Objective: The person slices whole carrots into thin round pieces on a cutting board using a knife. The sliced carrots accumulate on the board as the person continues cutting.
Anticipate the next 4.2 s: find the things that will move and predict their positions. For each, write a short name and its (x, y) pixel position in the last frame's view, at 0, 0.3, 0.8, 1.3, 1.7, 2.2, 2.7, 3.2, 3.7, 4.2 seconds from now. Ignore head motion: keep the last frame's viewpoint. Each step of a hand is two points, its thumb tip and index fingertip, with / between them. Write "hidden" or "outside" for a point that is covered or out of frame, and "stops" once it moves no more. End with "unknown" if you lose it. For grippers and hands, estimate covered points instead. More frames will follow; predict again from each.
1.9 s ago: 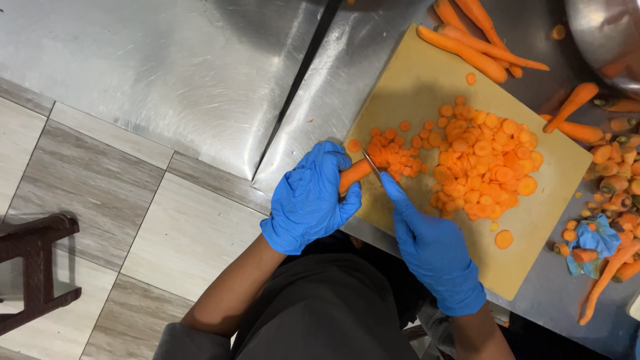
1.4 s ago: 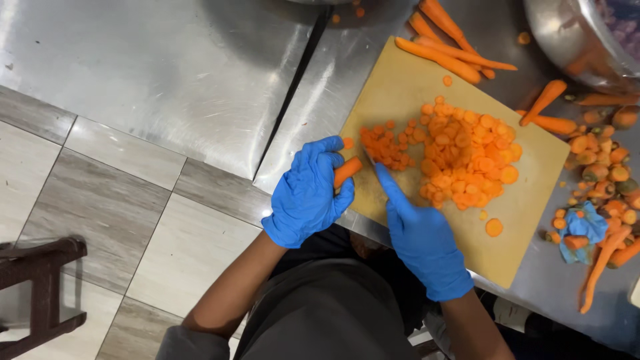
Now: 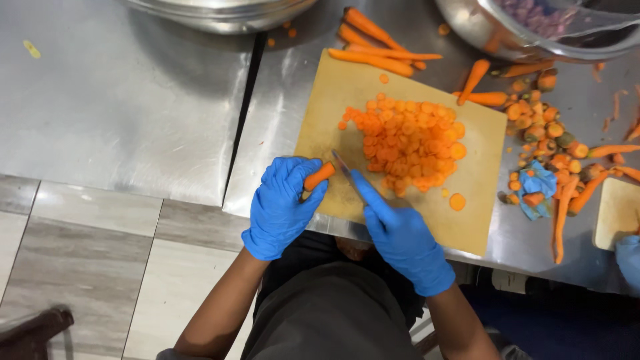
kitchen knife: (344, 167) (334, 168) (334, 168) (338, 167) (336, 165) (336, 164) (329, 161) (332, 166) (323, 160) (328, 166)
left hand: (324, 183)/(318, 162) (321, 186)/(310, 163) (322, 184)/(309, 162) (320, 188)/(306, 163) (321, 197)/(313, 168) (318, 190)/(304, 165) (317, 188)/(304, 164) (316, 187)/(299, 164) stops
right hand: (367, 211)/(356, 174) (365, 211)/(348, 176) (365, 211)/(347, 175) (368, 210)/(350, 176) (368, 210)/(347, 173) (367, 205)/(350, 172) (362, 204)/(340, 168) (364, 207)/(346, 172) (355, 202)/(334, 167) (362, 207)/(342, 172)

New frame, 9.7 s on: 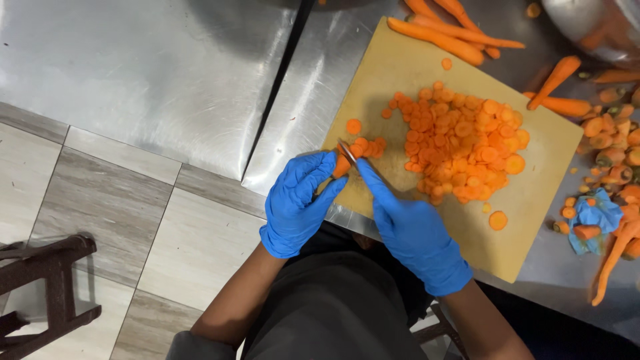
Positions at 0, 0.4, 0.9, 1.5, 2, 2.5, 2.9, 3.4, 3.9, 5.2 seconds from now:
kitchen knife: (351, 157) (353, 158) (359, 161) (354, 159) (356, 160) (349, 155) (358, 156) (352, 159) (341, 154) (441, 194)
short thick carrot piece: (340, 166) (343, 164) (344, 168) (347, 165) (343, 162) (345, 164) (342, 162) (344, 162) (341, 165) (354, 167)
left hand: (344, 179)/(333, 154) (345, 179)/(336, 154) (345, 181)/(336, 158) (347, 178)/(337, 163) (345, 176)/(335, 159) (346, 176)/(337, 162) (344, 176)/(334, 157) (346, 174)/(336, 157) (344, 177)/(335, 160) (354, 178)/(352, 151)
right hand: (374, 206)/(365, 164) (378, 211)/(368, 171) (381, 210)/(373, 173) (380, 213)/(369, 171) (381, 209)/(371, 172) (376, 209)/(364, 166) (382, 205)/(372, 164) (376, 207)/(365, 167) (367, 207)/(355, 159) (431, 216)/(431, 180)

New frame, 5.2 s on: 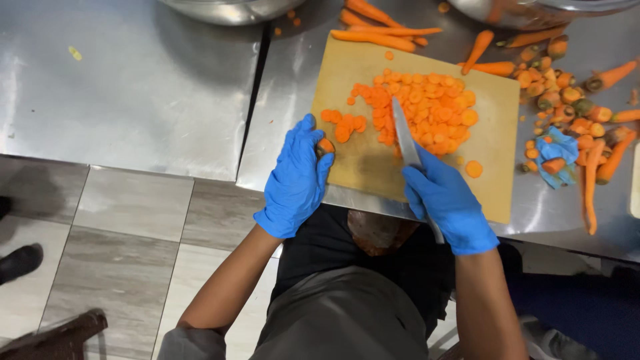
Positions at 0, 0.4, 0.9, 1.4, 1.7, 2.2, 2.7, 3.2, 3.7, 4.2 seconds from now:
kitchen knife: (409, 152) (454, 184) (515, 229) (502, 182) (487, 149) (466, 70) (414, 47) (423, 122) (365, 140) (358, 140)
long peeled carrot: (374, 39) (374, 39) (374, 39) (374, 39) (374, 39) (374, 39) (396, 58) (334, 123) (337, 152) (336, 153)
left hand: (330, 158)/(318, 132) (363, 130)/(344, 96) (489, 144)/(510, 127) (443, 137)/(459, 101) (377, 88)/(382, 62) (384, 97)/(386, 79) (395, 84)/(392, 63) (325, 137)/(325, 98) (321, 169)/(336, 137) (323, 167)/(335, 135)
right hand: (406, 172)/(399, 145) (442, 203)/(456, 167) (503, 253)/(532, 225) (494, 200)/(535, 161) (483, 173)/(529, 132) (457, 92)/(486, 24) (420, 69)/outside (407, 157)/(423, 98) (385, 187)/(376, 146) (385, 188)/(371, 148)

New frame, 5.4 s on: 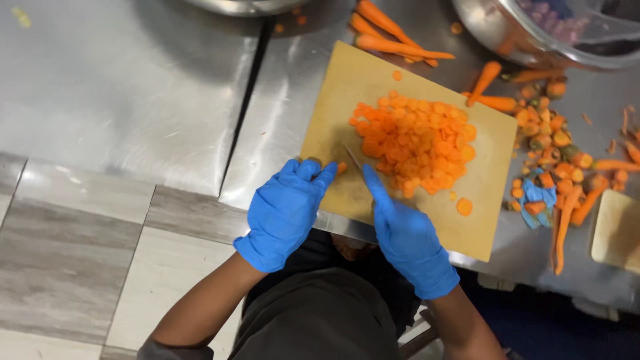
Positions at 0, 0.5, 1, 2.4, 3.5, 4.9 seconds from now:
left hand: (312, 192)/(335, 160) (314, 191)/(331, 160) (313, 189)/(333, 160) (318, 185)/(335, 157) (318, 183)/(333, 155) (325, 173)/(333, 152)
right hand: (377, 209)/(370, 172) (374, 212)/(363, 173) (376, 211)/(369, 172) (377, 210)/(365, 173) (374, 206)/(363, 169) (372, 202)/(358, 167)

